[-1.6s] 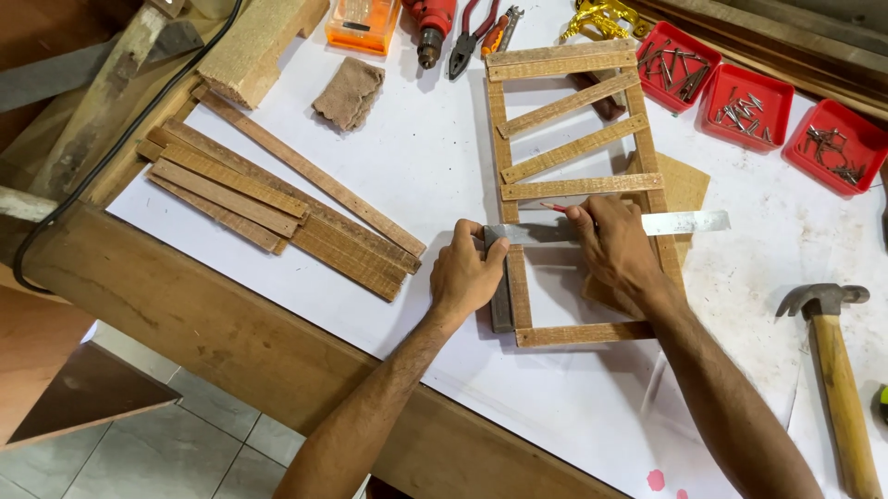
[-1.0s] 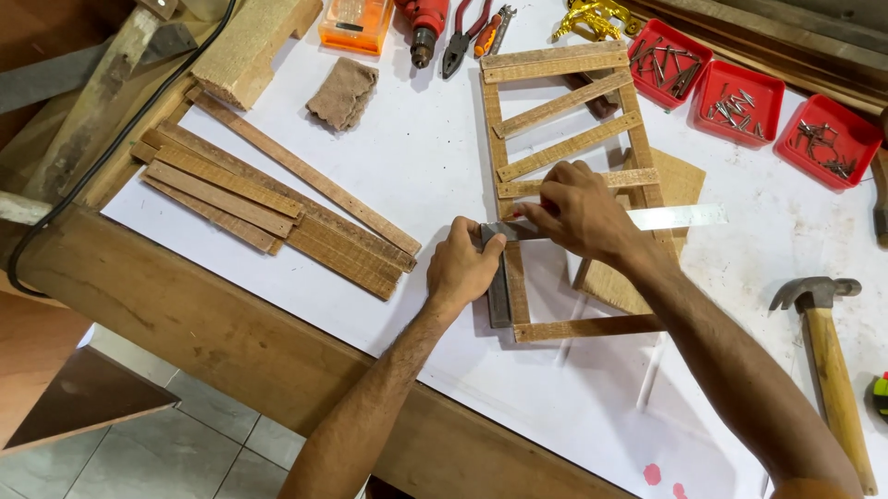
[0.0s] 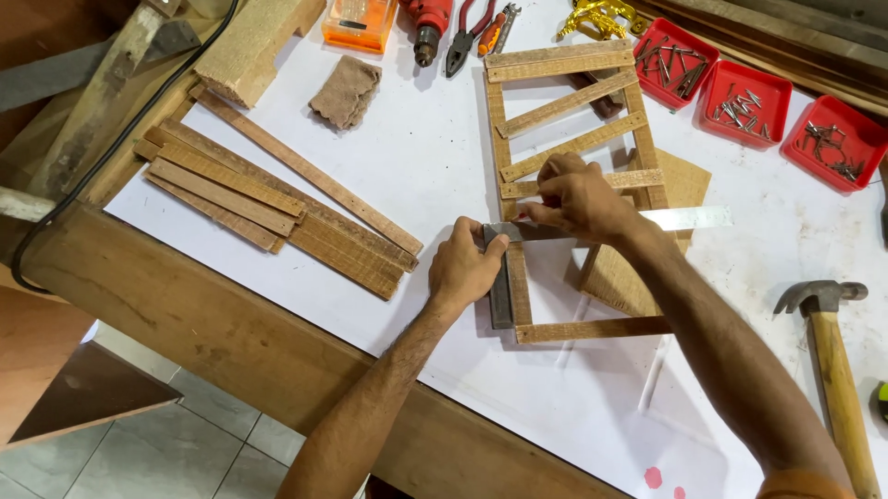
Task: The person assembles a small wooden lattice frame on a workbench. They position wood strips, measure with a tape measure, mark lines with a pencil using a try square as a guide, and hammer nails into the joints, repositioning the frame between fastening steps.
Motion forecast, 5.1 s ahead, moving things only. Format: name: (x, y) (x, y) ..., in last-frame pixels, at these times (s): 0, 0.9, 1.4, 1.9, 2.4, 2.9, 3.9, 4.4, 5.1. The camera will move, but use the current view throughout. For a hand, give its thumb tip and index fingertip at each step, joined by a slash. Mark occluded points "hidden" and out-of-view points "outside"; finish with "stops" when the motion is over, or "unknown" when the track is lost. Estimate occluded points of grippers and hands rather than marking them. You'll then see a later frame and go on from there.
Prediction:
wooden lattice frame: (574, 191) (574, 191) (592, 206) (592, 223) (588, 189) (574, 224) (587, 219) stops
metal try square: (548, 230) (550, 229) (730, 228) outside outside outside outside outside outside
red pencil: (531, 213) (591, 215) (811, 245) outside outside outside outside outside outside
left hand: (504, 241)/(481, 239) (495, 237)/(483, 235) (655, 296)/(624, 246) (721, 351)/(690, 329) (757, 252)/(722, 228) (758, 240)/(712, 234) outside outside outside
right hand: (527, 215)/(548, 215) (592, 249)/(608, 235) (769, 282)/(819, 293) outside outside outside outside outside outside

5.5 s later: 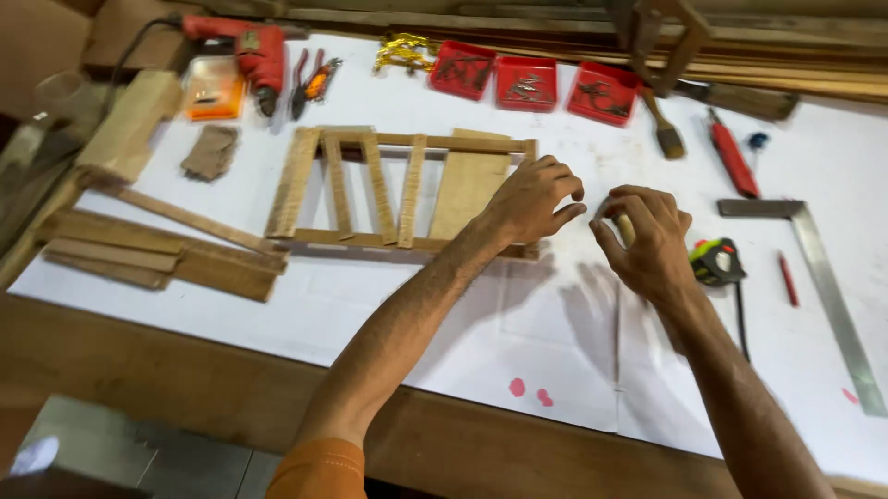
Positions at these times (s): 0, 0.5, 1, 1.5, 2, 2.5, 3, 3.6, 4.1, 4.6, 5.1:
short pale wood strip: (111, 254) (111, 254) (111, 254) (111, 254) (111, 254) (127, 264) (121, 220) (380, 200) (467, 201) stops
short yellowish wood strip: (119, 240) (119, 240) (119, 240) (114, 255) (118, 271) (98, 279) (106, 279) stops
left hand: (584, 211)/(575, 199) (292, 200)/(282, 196) (99, 235)/(94, 233) (92, 247)/(66, 248) (77, 258)/(55, 254) (62, 253)/(38, 247) (105, 226)/(101, 219) (375, 169)/(375, 163) (453, 151)/(458, 140) (459, 152)/(464, 147) (462, 148)/(465, 149)
right hand: (597, 228)/(610, 217) (304, 216)/(308, 196) (148, 263)/(154, 249) (135, 261)/(145, 255) (132, 255)/(137, 248) (141, 261)/(144, 256) (152, 238)/(141, 212) (373, 199)/(386, 213) (458, 201)/(468, 194) (457, 201)/(472, 180) (458, 202)/(473, 184)

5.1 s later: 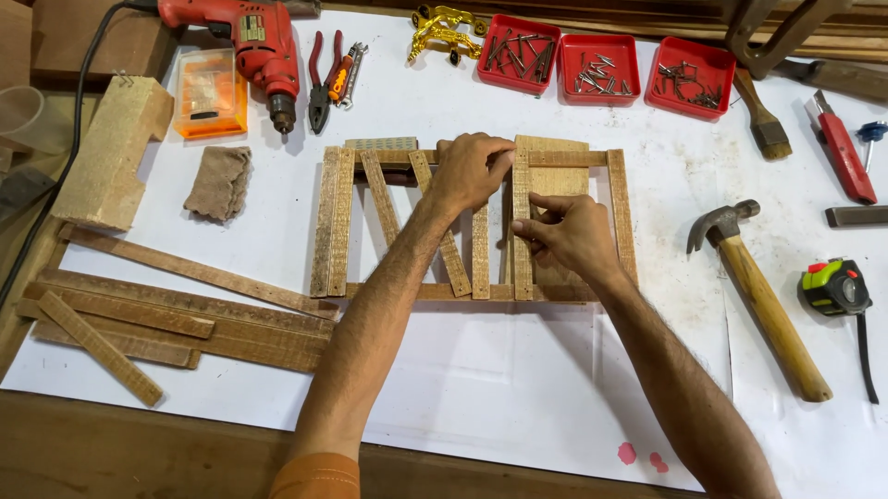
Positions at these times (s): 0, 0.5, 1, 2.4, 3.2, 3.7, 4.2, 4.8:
claw hammer with wooden handle: (760, 298) (760, 298) (760, 298) (760, 298) (760, 298) (760, 298) (760, 298) (738, 252)
short pale wood strip: (522, 226) (524, 225) (526, 226) (484, 190) stops
left hand: (515, 156)/(514, 154) (532, 170)/(519, 151) (536, 173)/(519, 151) (643, 104)/(648, 106) (661, 109)/(658, 99) (661, 109)/(663, 91) (724, 124)/(720, 119) (668, 191)/(665, 184)
right hand: (521, 229)/(532, 201) (523, 230)/(536, 201) (532, 213)/(541, 193) (686, 107)/(680, 105) (675, 97)/(682, 92) (683, 92)/(688, 90) (727, 137)/(729, 136) (707, 241)/(719, 239)

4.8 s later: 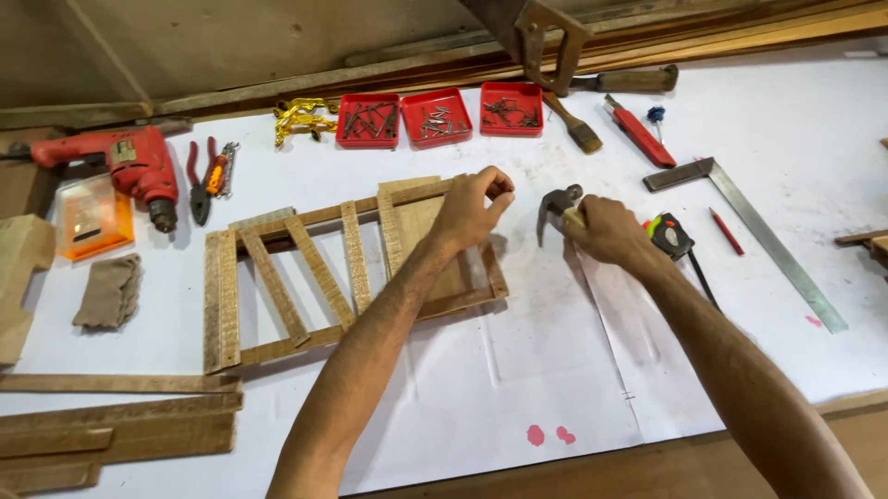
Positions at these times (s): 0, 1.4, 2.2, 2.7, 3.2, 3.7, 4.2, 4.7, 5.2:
claw hammer with wooden handle: (590, 233) (436, 233) (435, 233) (436, 233) (435, 232) (440, 231) (440, 230) (490, 214) (461, 216)
short pale wood strip: (391, 238) (420, 262) (418, 269) (418, 269) (416, 268) (418, 269) (414, 270) (404, 264) (406, 266)
left hand: (513, 196)/(511, 192) (386, 198)/(383, 194) (393, 201)/(392, 197) (395, 203)/(393, 196) (396, 210)/(395, 201) (398, 205)/(392, 200) (395, 207)/(390, 201) (381, 209)/(379, 203) (385, 220)/(376, 205)
right hand: (568, 231)/(580, 227) (407, 224)/(420, 210) (406, 229)/(419, 206) (406, 230)/(420, 207) (402, 221)/(418, 204) (409, 206)/(424, 210) (411, 207)/(428, 214) (460, 202)/(483, 193) (437, 195)/(448, 186)

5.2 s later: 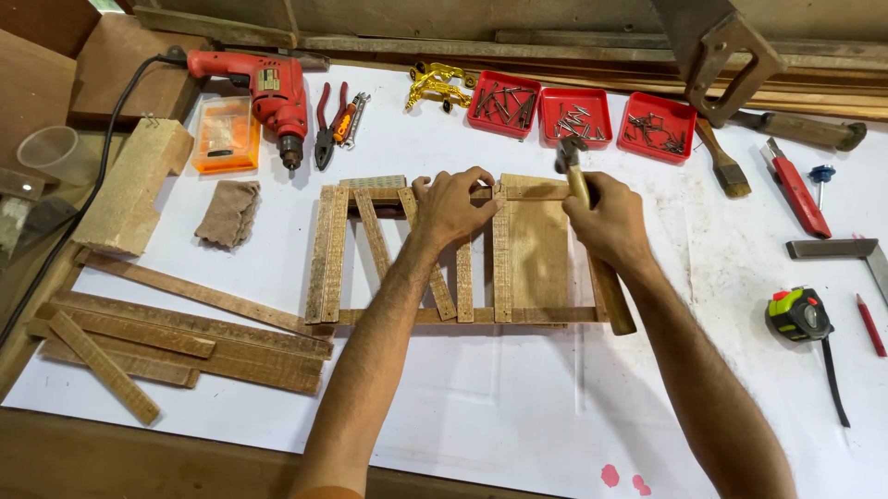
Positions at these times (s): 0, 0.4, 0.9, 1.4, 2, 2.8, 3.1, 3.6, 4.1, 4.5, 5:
wooden lattice frame: (461, 256) (454, 256) (454, 256) (454, 256) (454, 256) (454, 256) (454, 256) (454, 256) (452, 251) (441, 229) (442, 228)
claw hammer with wooden handle: (594, 229) (548, 223) (559, 213) (549, 223) (545, 223) (545, 226) (545, 221) (559, 245) (572, 286) (563, 259) (566, 261)
short pale wood strip: (501, 258) (500, 255) (498, 255) (496, 257) (493, 257) (494, 257) (494, 258) (490, 253) (493, 245) (479, 221) (483, 221)
left hand: (498, 207)/(491, 189) (494, 208)/(484, 193) (498, 205)/(490, 193) (494, 206)/(487, 193) (495, 205)/(487, 189) (496, 209)/(486, 190) (496, 209)/(485, 192) (488, 233)/(480, 210) (486, 325)/(493, 282) (480, 303)/(481, 271) (486, 302)/(487, 271)
right hand: (568, 198)/(579, 189) (520, 201)/(524, 176) (534, 192)/(538, 165) (527, 207)/(529, 193) (524, 206)/(526, 193) (524, 208)/(525, 196) (525, 205)/(526, 195) (530, 263)/(558, 258) (555, 321)/(566, 294) (541, 288)/(552, 261) (542, 290)/(552, 264)

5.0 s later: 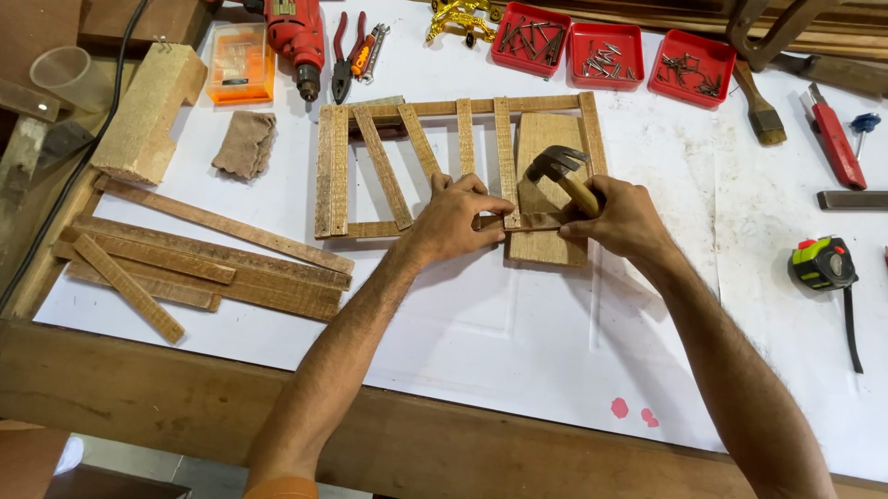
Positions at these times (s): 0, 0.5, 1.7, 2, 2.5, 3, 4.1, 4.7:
claw hammer with wooden handle: (590, 205) (596, 205) (601, 209) (606, 212) (691, 210) (711, 251) (707, 273) (707, 273)
left hand: (505, 245)/(507, 215) (512, 246)/(515, 216) (511, 243)/(513, 218) (512, 244)/(515, 223) (592, 217)/(587, 208) (661, 233)/(661, 226) (680, 92)/(678, 88) (686, 87)/(684, 79)
right hand: (563, 235)/(574, 210) (571, 231)/(581, 211) (572, 233)/(585, 209) (576, 228)/(588, 212) (673, 200)/(693, 198) (697, 234)/(716, 228) (697, 93)/(698, 93) (691, 93)/(698, 78)

